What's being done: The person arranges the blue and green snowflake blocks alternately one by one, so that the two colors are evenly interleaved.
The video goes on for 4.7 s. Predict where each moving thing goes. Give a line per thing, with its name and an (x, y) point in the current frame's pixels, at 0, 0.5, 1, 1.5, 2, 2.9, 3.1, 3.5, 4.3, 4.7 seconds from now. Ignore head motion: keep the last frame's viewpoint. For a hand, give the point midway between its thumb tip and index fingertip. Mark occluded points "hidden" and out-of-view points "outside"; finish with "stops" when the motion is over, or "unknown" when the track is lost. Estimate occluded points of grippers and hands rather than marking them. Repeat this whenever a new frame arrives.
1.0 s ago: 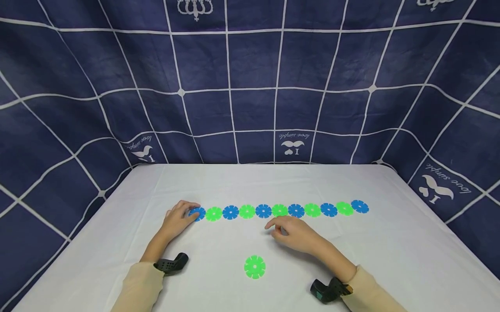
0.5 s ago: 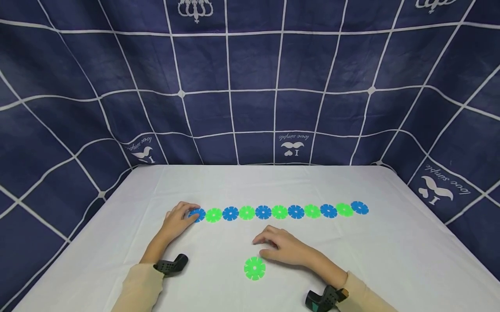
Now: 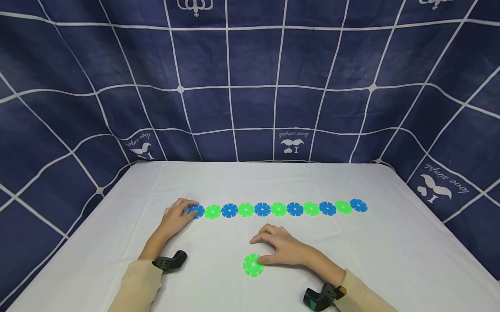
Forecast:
green snowflake block: (253, 265) (253, 265) (253, 265) (253, 265) (254, 264) (254, 263) (254, 264) (257, 258) (278, 235) (298, 217)
right hand: (250, 256) (250, 256) (250, 258) (252, 266) (251, 267) (251, 267) (251, 267) (254, 263) (275, 235) (293, 215)

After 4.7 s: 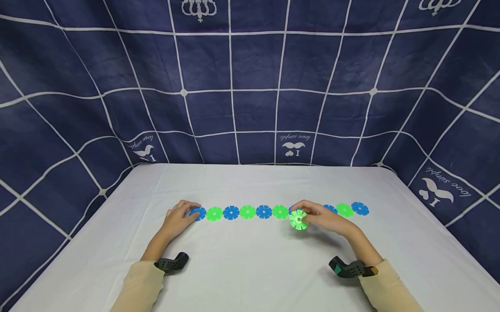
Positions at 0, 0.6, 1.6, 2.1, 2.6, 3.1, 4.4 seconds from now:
green snowflake block: (299, 219) (335, 203) (379, 200) (378, 204) (376, 205) stops
right hand: (295, 217) (334, 201) (385, 200) (383, 205) (382, 206) (379, 207) (377, 207)

